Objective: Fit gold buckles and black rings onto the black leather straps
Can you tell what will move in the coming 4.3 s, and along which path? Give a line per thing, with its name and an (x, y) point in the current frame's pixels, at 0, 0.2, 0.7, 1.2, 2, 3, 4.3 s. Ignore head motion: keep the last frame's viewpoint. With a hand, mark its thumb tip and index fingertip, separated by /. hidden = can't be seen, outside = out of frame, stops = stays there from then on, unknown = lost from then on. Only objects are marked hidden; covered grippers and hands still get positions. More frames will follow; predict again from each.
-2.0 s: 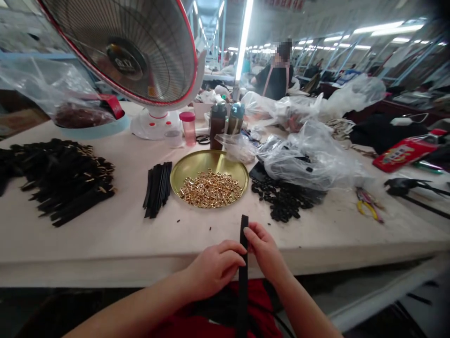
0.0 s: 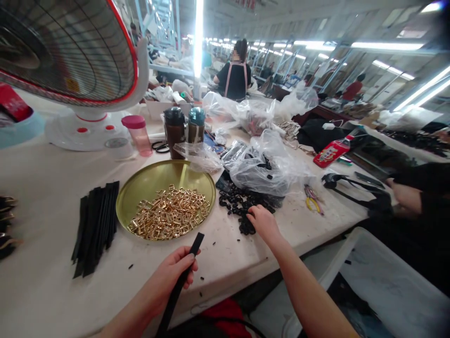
black leather strap: (180, 284) (180, 288) (177, 292) (175, 292) (171, 284) (169, 308) (171, 295)
small black ring: hidden hidden hidden hidden (207, 244) (199, 286) (194, 277)
left hand: (197, 254)/(198, 255) (196, 261)/(197, 261) (193, 264)/(195, 265) (192, 264)/(193, 264) (194, 253)/(194, 257) (195, 290)/(197, 290) (190, 279)/(187, 277)
right hand: (249, 214)/(249, 216) (252, 216)/(252, 217) (259, 209)/(255, 205) (246, 203)/(249, 201) (213, 244)/(211, 242) (204, 287)/(206, 283) (192, 287)/(202, 280)

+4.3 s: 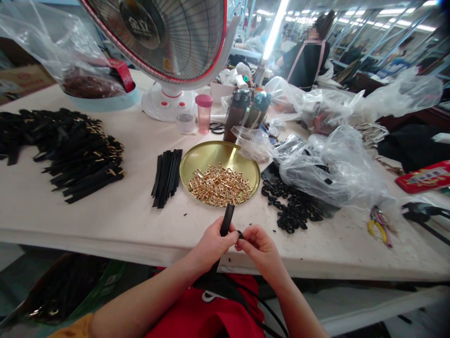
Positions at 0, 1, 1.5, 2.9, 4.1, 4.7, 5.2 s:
black leather strap: (221, 240) (225, 237) (222, 234) (224, 233) (222, 256) (225, 253) (239, 234)
small black ring: (240, 236) (241, 234) (236, 233) (244, 232) (251, 234) (255, 230) (257, 225)
left hand: (237, 236)/(234, 233) (238, 240)/(236, 237) (233, 232)/(230, 233) (241, 232)/(241, 234) (237, 245)/(239, 243) (235, 237)/(243, 240) (240, 236)/(244, 240)
right hand: (239, 242)/(245, 240) (244, 235)/(246, 235) (238, 241)/(240, 238) (246, 231)/(245, 228) (255, 233)/(254, 229) (258, 229)/(257, 227) (261, 225)/(258, 221)

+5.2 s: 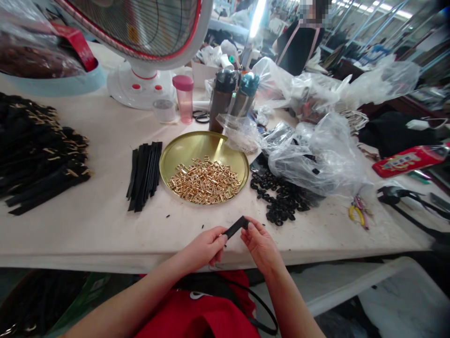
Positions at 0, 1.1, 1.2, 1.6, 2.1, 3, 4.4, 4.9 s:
black leather strap: (226, 236) (224, 248) (226, 245) (216, 245) (190, 225) (199, 237) (209, 227) (219, 236)
small black ring: (245, 223) (229, 246) (231, 243) (222, 241) hidden hidden hidden hidden
gold buckle: hidden hidden hidden hidden (233, 194) (218, 234) (236, 227) (223, 231)
left hand: (228, 239)/(232, 242) (227, 252)/(227, 260) (227, 252)/(227, 262) (218, 251)/(222, 255) (204, 215)/(204, 219) (218, 224)/(213, 229) (216, 231)/(219, 234) (224, 239)/(226, 241)
right hand: (249, 225)/(247, 219) (231, 249)/(226, 243) (233, 248)/(229, 240) (228, 241)/(227, 237) (231, 198)/(231, 198) (217, 242)/(217, 238) (235, 226)/(236, 219) (231, 231)/(224, 226)

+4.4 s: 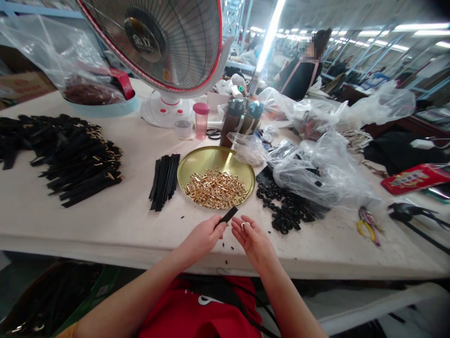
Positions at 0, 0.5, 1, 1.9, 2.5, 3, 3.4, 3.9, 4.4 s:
black leather strap: (221, 223) (229, 232) (230, 233) (239, 242) (228, 222) (226, 219) (225, 231) (228, 237) (224, 233)
gold buckle: (244, 225) (233, 228) (233, 234) (233, 241) hidden hidden hidden hidden (228, 232)
small black ring: hidden hidden hidden hidden (265, 202) (246, 213) (239, 227) (234, 236) (232, 230)
left hand: (227, 226)/(229, 231) (234, 235)/(235, 237) (235, 235)/(233, 244) (235, 246)/(231, 258) (233, 225)/(233, 231) (233, 219)/(234, 224) (231, 233)/(231, 239) (232, 239)/(233, 245) (229, 235)/(233, 223)
right hand: (243, 224)/(244, 219) (240, 227)/(233, 224) (239, 227)/(236, 232) (238, 246)/(240, 247) (266, 208)/(263, 207) (249, 213)/(247, 211) (243, 225)/(237, 219) (237, 236)/(231, 226) (238, 228)/(237, 231)

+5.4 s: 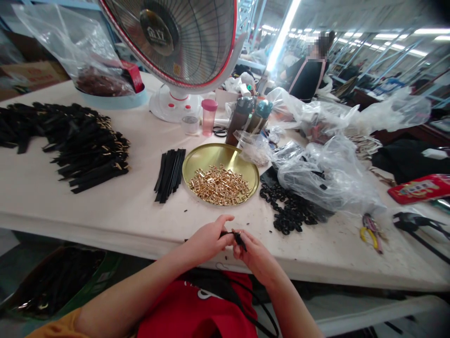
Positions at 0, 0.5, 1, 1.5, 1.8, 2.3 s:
black leather strap: (233, 236) (229, 239) (232, 233) (234, 245) (235, 246) (236, 240)
gold buckle: (235, 234) (244, 232) (250, 228) (249, 246) (248, 245) hidden
small black ring: (238, 239) (238, 235) (243, 229) (244, 245) (244, 244) (239, 240)
left hand: (234, 237)/(236, 221) (233, 246)/(229, 243) (232, 239)/(233, 237) (231, 250)/(233, 249) (236, 251)/(235, 250) (235, 243)/(237, 246)
right hand: (240, 234)/(235, 235) (244, 229)/(244, 234) (238, 229)/(240, 227) (239, 247)/(238, 249) (240, 244)/(239, 244) (242, 236)/(237, 228)

